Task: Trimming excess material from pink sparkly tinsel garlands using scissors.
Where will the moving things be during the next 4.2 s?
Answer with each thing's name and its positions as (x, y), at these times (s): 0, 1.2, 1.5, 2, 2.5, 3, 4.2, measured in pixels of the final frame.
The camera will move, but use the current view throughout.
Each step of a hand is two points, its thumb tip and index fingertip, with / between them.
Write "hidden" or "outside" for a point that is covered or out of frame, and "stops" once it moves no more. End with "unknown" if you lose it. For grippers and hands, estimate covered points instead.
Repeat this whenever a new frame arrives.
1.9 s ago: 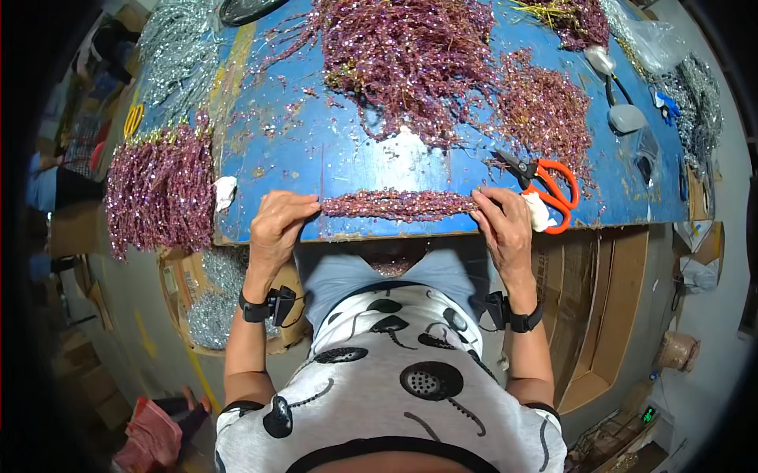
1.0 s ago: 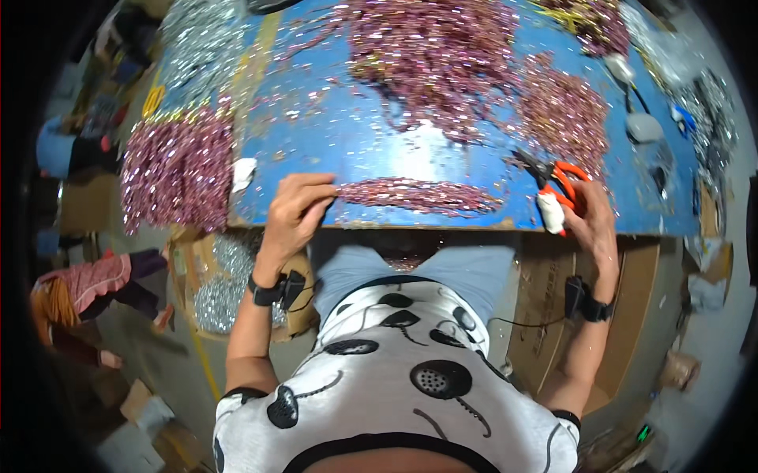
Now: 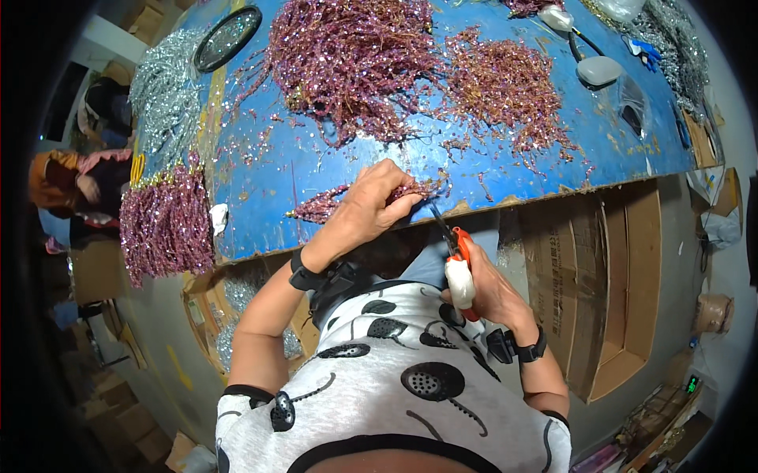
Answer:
orange-handled scissors with white wrap: (457, 257) (448, 252) (449, 254) (447, 253) (472, 242) (481, 245) (470, 254)
left hand: (414, 201)/(408, 188) (418, 200)/(412, 199) (416, 203)/(410, 203) (420, 217)/(414, 217) (416, 199)/(415, 172) (402, 211)/(397, 202) (411, 205)/(406, 195)
right hand: (440, 300)/(457, 232) (436, 265)/(445, 242) (433, 273)/(448, 234) (428, 278)/(447, 228) (453, 260)/(467, 233) (465, 259)/(474, 235) (463, 272)/(462, 252)

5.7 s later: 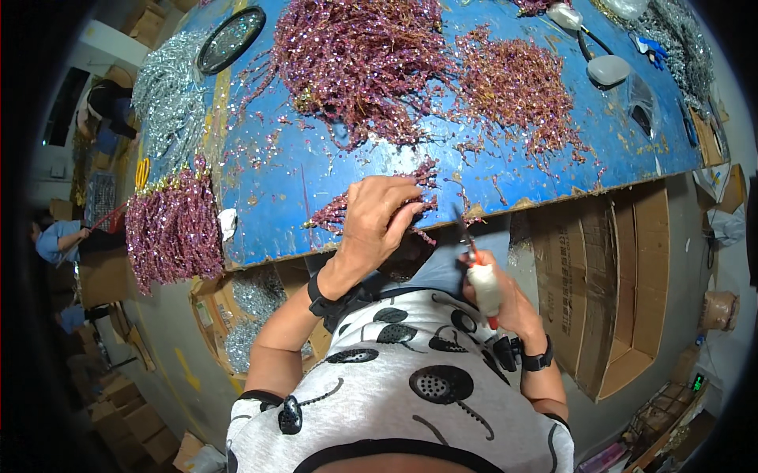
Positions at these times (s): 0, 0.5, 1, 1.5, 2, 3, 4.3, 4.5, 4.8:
orange-handled scissors with white wrap: (478, 268) (530, 172) stops
pink sparkly tinsel bundle: (377, 202) (377, 206) (366, 206) (353, 188) (375, 206) (377, 212) (382, 207) (373, 209) (375, 205)
left hand: (414, 208)/(416, 193) (312, 239)/(310, 220) (293, 226)/(290, 214) (289, 217)/(288, 195) (309, 230)/(311, 221) (297, 233)/(298, 224) (376, 230)/(374, 190) (424, 216)/(426, 180) (419, 206)/(425, 185)
right hand: (466, 290)/(469, 263) (538, 190)/(551, 154) (447, 219)/(451, 208) (393, 204)/(375, 170) (436, 208)/(421, 177) (458, 201)/(456, 182) (545, 196)/(557, 167) (544, 196)/(557, 163) (544, 197)/(555, 172)

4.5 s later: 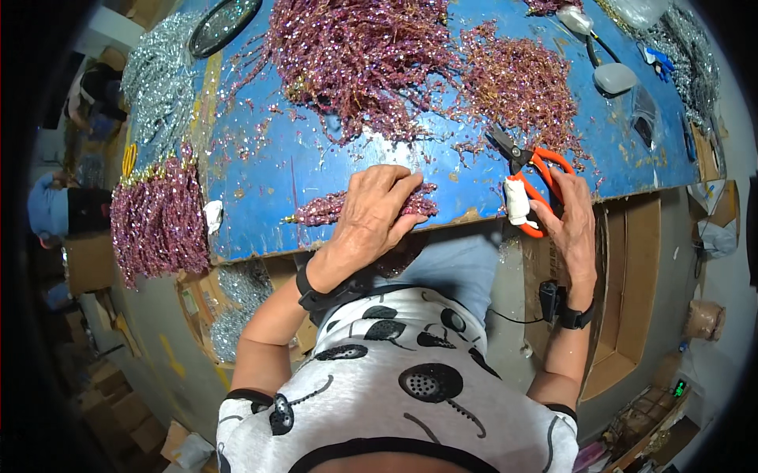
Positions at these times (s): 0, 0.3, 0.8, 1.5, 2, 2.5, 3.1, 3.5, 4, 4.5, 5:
orange-handled scissors with white wrap: (528, 177) (530, 179) (537, 187) (469, 257) (467, 257) (529, 206) (542, 166) (554, 167) (551, 164) (557, 174) (557, 174)
pink sparkly tinsel bundle: (365, 207) (367, 202) (356, 200) (365, 209) (367, 214) (356, 204) (282, 242) (124, 261) hidden hidden hidden
left hand: (417, 217)/(422, 180) (412, 205)/(419, 184) (397, 197)/(406, 178) (408, 215)/(416, 195) (408, 220)/(420, 201) (399, 219)/(388, 164) (269, 260)/(258, 244) (93, 238)/(91, 236) (116, 190)/(109, 187) (355, 138)/(367, 116) (237, 68)/(240, 58)
right hand: (540, 202)/(557, 170) (540, 203)/(554, 179) (537, 205)/(559, 188) (451, 285)/(465, 230) (453, 280)/(460, 243) (529, 213)/(539, 183) (555, 179)/(558, 146) (565, 180)/(571, 153) (559, 176)/(570, 153) (414, 138)/(415, 106) (483, 82)/(477, 78)

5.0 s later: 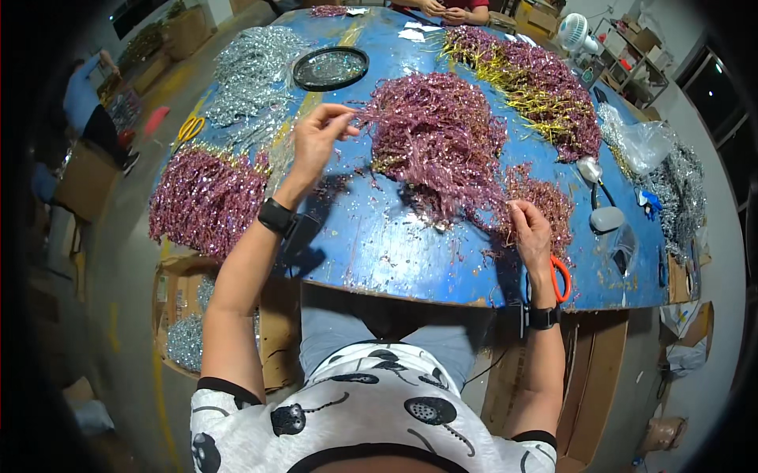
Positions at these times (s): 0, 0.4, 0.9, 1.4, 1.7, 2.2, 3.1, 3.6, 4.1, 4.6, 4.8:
pink sparkly tinsel bundle: hidden hidden (426, 182) (405, 129) (394, 124) (420, 167) (346, 142) (384, 191) (371, 224) (390, 247) (378, 222)
left hand: (349, 124)/(355, 117) (408, 180)/(404, 169) (410, 154)/(409, 143) (332, 88)/(339, 79) (335, 77)/(339, 63) (405, 159)/(415, 147) (328, 106)/(339, 95) (381, 147)/(386, 138) (348, 174)/(352, 167) (365, 203)/(367, 186) (370, 182)/(371, 167)
right hand: (511, 210)/(508, 205) (465, 227)/(473, 206) (428, 206)/(434, 170) (501, 173)/(505, 160) (500, 184)/(510, 159) (419, 171)/(418, 149) (431, 171)/(434, 139) (396, 210)/(400, 165) (424, 278)/(406, 276) (449, 298)/(430, 297) (472, 292)/(470, 276)

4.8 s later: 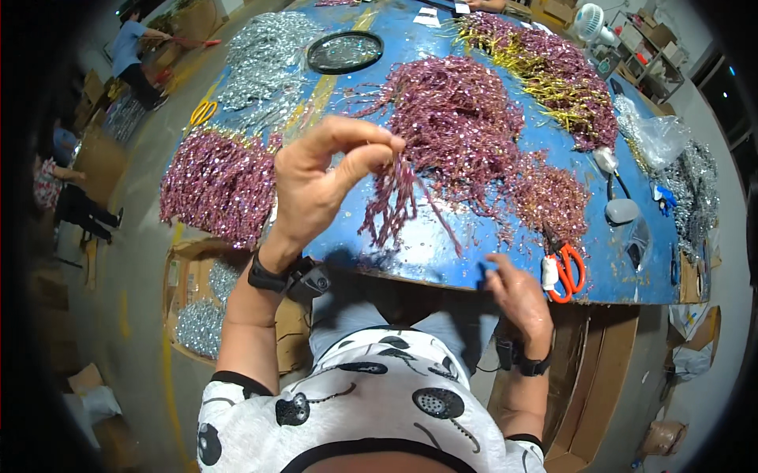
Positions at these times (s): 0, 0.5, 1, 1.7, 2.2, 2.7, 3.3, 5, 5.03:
orange-handled scissors with white wrap: (561, 265) (561, 265) (561, 265) (561, 265) (561, 265) (561, 265) (561, 265) (516, 335) (505, 339)
pink sparkly tinsel bundle: (397, 195) (417, 211) (423, 246) (420, 258) (409, 254) (425, 254) (421, 258) stops
left hand: (389, 155)/(390, 139) (371, 181)/(370, 176) (363, 237)/(362, 235) (348, 249)/(352, 244) (342, 249)/(346, 244) (359, 247)/(361, 237) (350, 248)/(351, 242) (457, 278)/(463, 258) (457, 277)/(462, 260)
right hand: (487, 276)/(485, 260) (413, 243)/(416, 198) (479, 264)/(470, 236) (476, 279)/(476, 258) (462, 275)/(467, 246) (479, 271)/(480, 246) (485, 276)/(485, 258) (498, 359)/(510, 329) (480, 368)/(496, 333)

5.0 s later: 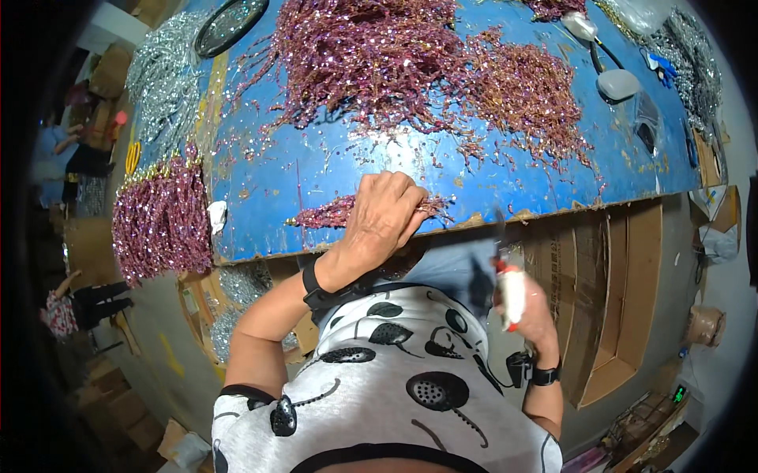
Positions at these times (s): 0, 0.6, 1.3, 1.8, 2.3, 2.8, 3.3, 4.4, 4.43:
orange-handled scissors with white wrap: (507, 277) (453, 274) (456, 271) (458, 270) (459, 265) (497, 247) (523, 189) stops
pink sparkly tinsel bundle: (370, 213) (388, 216) (389, 216) (385, 218) (385, 220) (375, 214) (378, 211) (361, 212) (363, 210)
left hand: (426, 216)/(425, 194) (428, 216)/(419, 223) (435, 221)/(415, 227) (431, 224)/(416, 230) (428, 227)/(417, 225) (418, 227)/(425, 179) (346, 217)/(346, 203) (297, 228)/(300, 218) (297, 227)/(301, 218)
right hand: (487, 312)/(498, 263) (448, 314)/(452, 242) (443, 283)/(456, 259) (435, 300)/(456, 244) (444, 282)/(455, 254) (478, 265)/(500, 234) (526, 207)/(552, 171) (422, 218)/(413, 186) (423, 217)/(415, 184)

